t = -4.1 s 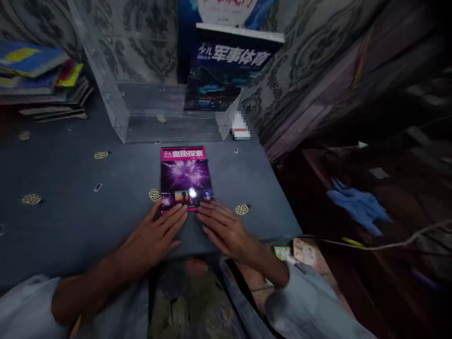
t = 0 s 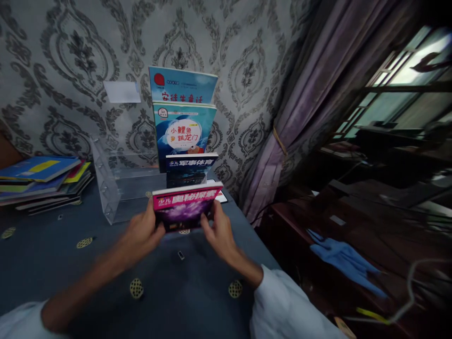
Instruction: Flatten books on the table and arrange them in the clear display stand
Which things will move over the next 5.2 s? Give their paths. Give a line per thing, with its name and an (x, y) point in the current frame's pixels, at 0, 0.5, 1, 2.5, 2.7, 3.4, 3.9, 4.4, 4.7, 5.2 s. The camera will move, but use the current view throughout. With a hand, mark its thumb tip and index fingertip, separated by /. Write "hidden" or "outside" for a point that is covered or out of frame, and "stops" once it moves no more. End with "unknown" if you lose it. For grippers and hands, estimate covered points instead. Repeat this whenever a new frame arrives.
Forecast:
magenta and purple book: (185, 209) (191, 158) (186, 166) stops
left hand: (162, 220)/(164, 205) (166, 166)/(165, 154) (169, 169)/(162, 155) (168, 174)/(166, 167) (168, 174)/(166, 167) (166, 173)/(166, 168) (168, 175)/(165, 168) (159, 187)/(157, 169) (78, 202)/(82, 189) (53, 178)/(46, 179)
right hand: (202, 213)/(202, 204) (207, 161)/(206, 151) (206, 166)/(205, 157) (207, 168)/(203, 170) (207, 168)/(202, 170) (207, 167)/(200, 166) (208, 167)/(202, 167) (208, 176)/(206, 168) (205, 205)/(201, 200) (171, 242)/(166, 237)

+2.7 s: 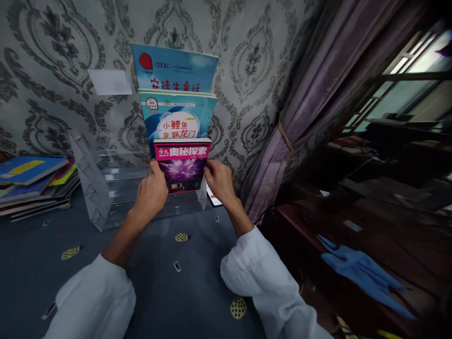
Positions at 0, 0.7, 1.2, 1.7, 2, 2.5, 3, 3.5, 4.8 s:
blue book with yellow heart: (27, 169) (27, 169) (27, 169) (27, 169) (27, 169) (23, 170) (18, 195) (45, 290) (142, 281)
left hand: (162, 175)/(160, 168) (160, 175)/(159, 169) (161, 177)/(159, 169) (151, 192)/(149, 170) (58, 210)/(63, 194) (35, 181)/(28, 181) outside/(12, 210) outside/(24, 306) (131, 260)/(130, 239)
right hand: (206, 168)/(201, 171) (205, 167)/(198, 166) (207, 168)/(200, 167) (206, 177)/(205, 168) (203, 211)/(199, 204) (166, 252)/(161, 245) (165, 253)/(158, 249) (163, 256)/(157, 253) (165, 258)/(157, 248)

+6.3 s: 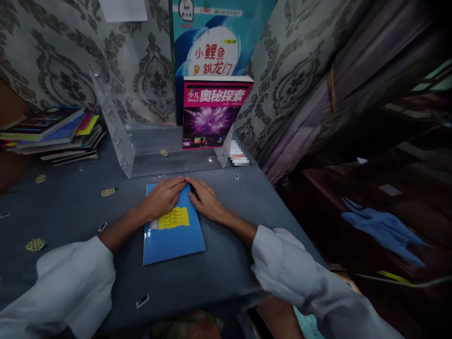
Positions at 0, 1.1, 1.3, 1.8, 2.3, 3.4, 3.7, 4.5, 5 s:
left hand: (178, 192)/(189, 183) (185, 196)/(191, 186) (185, 198)/(193, 191) (187, 205)/(195, 197) (186, 205)/(196, 198) (189, 216)/(198, 206) (189, 222)/(200, 211) (192, 239)/(204, 227) (193, 251)/(208, 240)
right hand: (189, 193)/(182, 177) (196, 194)/(187, 186) (197, 199)/(187, 191) (198, 202)/(189, 193) (198, 207)/(187, 199) (199, 220)/(187, 213) (200, 227)/(190, 220) (204, 245)/(191, 236) (206, 255)/(192, 246)

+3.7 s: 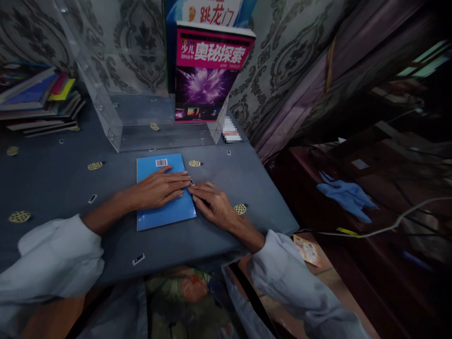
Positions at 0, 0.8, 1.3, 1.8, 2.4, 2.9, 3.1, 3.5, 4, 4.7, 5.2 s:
left hand: (182, 192)/(192, 184) (185, 207)/(196, 197) (186, 217)/(199, 208) (187, 228)/(202, 215) (187, 238)/(201, 220) (171, 244)/(186, 224) (155, 246)/(172, 227) (131, 253)/(148, 231) (131, 250)/(149, 229) (131, 244)/(148, 227) (156, 247)/(162, 218)
right hand: (193, 197)/(182, 191) (196, 212)/(184, 204) (198, 220)/(185, 213) (199, 227)/(185, 218) (202, 229)/(190, 226) (197, 232)/(183, 223) (191, 233)/(178, 226) (170, 241)/(151, 229) (142, 236)/(126, 215) (148, 172)/(140, 161) (173, 166)/(168, 155)

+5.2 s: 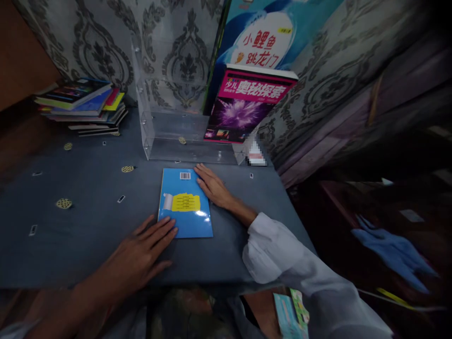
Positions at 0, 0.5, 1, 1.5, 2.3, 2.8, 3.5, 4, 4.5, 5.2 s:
blue book with yellow heart: (184, 202) (183, 202) (177, 240) (175, 260) (184, 181) (181, 190) (185, 195) stops
left hand: (171, 259)/(181, 231) (190, 189)/(194, 172) (185, 218)/(192, 197) (183, 237)/(191, 213) (153, 184)/(167, 176) (164, 194)/(165, 179) (172, 195)/(169, 179) (173, 185)/(172, 169) (179, 183)/(179, 167) (185, 184)/(186, 166)
right hand: (196, 180)/(192, 169) (198, 183)/(193, 171) (198, 228)/(192, 204) (204, 288)/(191, 258) (207, 191)/(202, 185) (201, 195)/(198, 183) (202, 194)/(197, 183) (196, 186)/(192, 174) (197, 187)/(193, 174) (195, 184)/(193, 169)

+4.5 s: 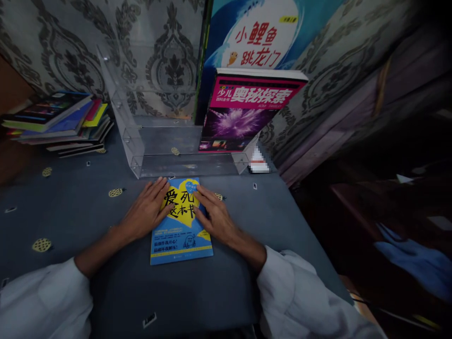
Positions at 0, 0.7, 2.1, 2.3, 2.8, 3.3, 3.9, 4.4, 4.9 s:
left hand: (174, 205)/(172, 184) (180, 205)/(181, 183) (199, 208)/(203, 186) (198, 207)/(203, 186) (200, 214)/(206, 199) (199, 230)/(207, 212) (202, 264)/(212, 237) (203, 287)/(215, 254) (193, 290)/(204, 265)
right hand: (195, 208)/(189, 192) (192, 204)/(188, 187) (202, 204)/(194, 196) (201, 210)/(193, 199) (203, 221)/(192, 210) (206, 241)/(195, 226) (212, 271)/(198, 254) (216, 283)/(201, 271) (214, 285)/(200, 271)

